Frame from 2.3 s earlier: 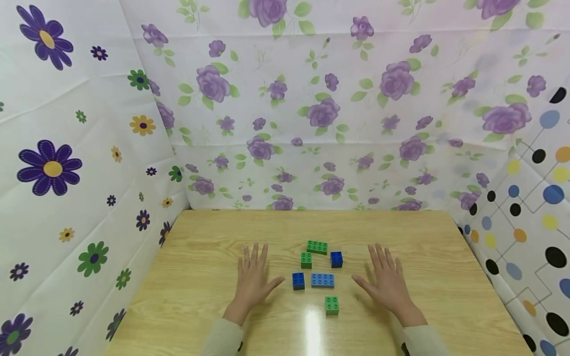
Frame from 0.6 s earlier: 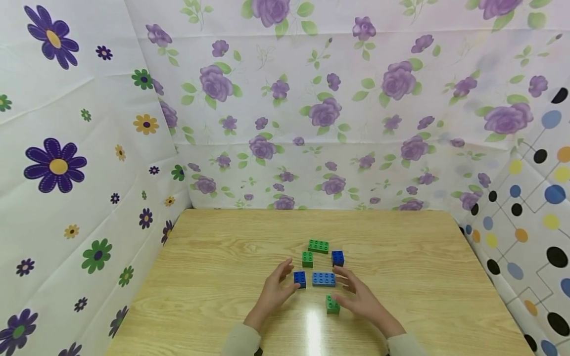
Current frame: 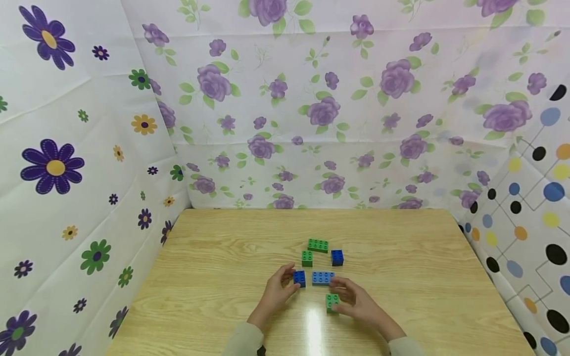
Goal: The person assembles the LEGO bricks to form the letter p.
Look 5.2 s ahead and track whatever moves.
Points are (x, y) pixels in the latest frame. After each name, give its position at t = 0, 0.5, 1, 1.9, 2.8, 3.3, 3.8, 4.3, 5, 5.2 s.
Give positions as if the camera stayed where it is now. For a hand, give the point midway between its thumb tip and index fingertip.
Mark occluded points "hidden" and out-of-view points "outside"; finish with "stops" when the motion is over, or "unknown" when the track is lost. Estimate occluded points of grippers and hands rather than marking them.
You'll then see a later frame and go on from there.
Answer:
green square LEGO brick: (332, 303) (332, 303) (332, 303) (325, 296) (323, 296) (323, 295) (323, 296) (324, 299) stops
dark blue square LEGO brick: (299, 279) (299, 279) (299, 279) (300, 279) (301, 278) (304, 277) (313, 282) (319, 288) stops
left hand: (293, 271) (295, 274) (295, 274) (295, 274) (295, 274) (299, 274) (308, 277) (314, 283) stops

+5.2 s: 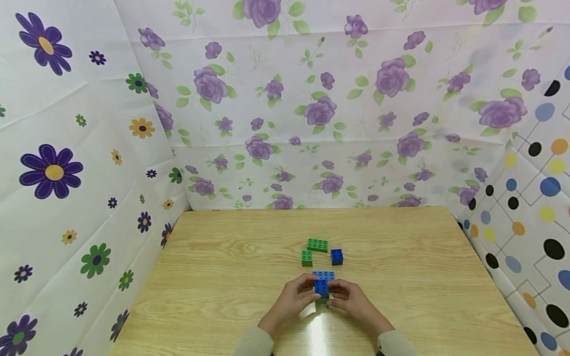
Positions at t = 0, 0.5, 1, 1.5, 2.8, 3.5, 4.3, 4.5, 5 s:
right hand: (322, 289) (322, 289) (321, 289) (321, 290) (326, 286) (329, 270) (323, 271) stops

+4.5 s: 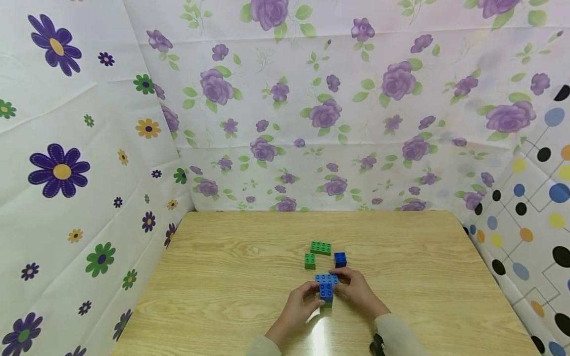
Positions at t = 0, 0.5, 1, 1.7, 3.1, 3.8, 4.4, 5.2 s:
light blue long LEGO brick: (327, 280) (328, 280) (331, 278) (339, 272) (336, 286) stops
right hand: (326, 276) (327, 276) (330, 274) (339, 269) (335, 281) (329, 283) stops

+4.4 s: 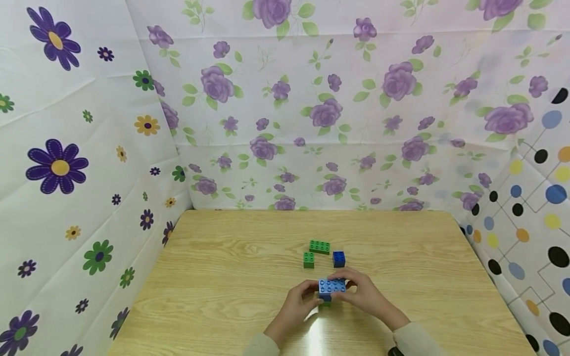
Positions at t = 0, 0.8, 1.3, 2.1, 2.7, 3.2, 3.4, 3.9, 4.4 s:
right hand: (326, 282) (325, 282) (322, 281) (322, 281) (323, 275) (324, 255) (321, 252) (310, 250) (306, 253)

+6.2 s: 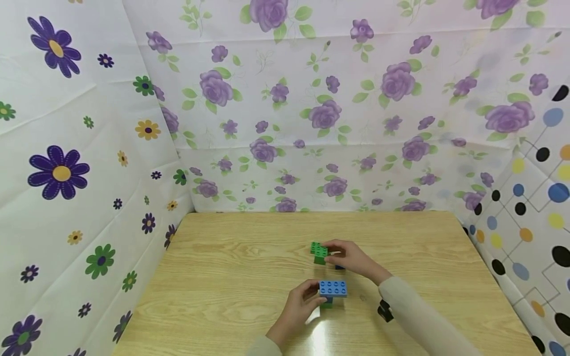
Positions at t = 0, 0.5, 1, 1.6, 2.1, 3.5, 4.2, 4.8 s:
green square LEGO brick: (321, 255) (328, 262) (328, 276) (327, 283) stops
right hand: (319, 249) (326, 257) (327, 268) (325, 276) (325, 278) (323, 277) (323, 276) (327, 264)

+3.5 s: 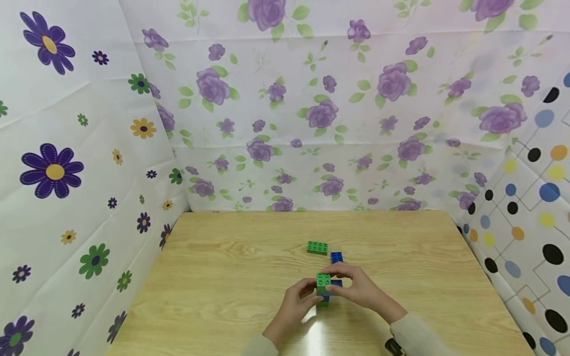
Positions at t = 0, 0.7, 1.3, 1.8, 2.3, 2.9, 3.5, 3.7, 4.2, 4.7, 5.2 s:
dark blue square LEGO brick: (337, 257) (337, 257) (337, 257) (337, 257) (337, 257) (336, 261) (338, 262) (340, 261) (342, 263) (344, 272) (345, 282)
right hand: (319, 276) (320, 275) (323, 263) (332, 247) (330, 250) (331, 253) (333, 254) (335, 254) (337, 255) (340, 264) (342, 273)

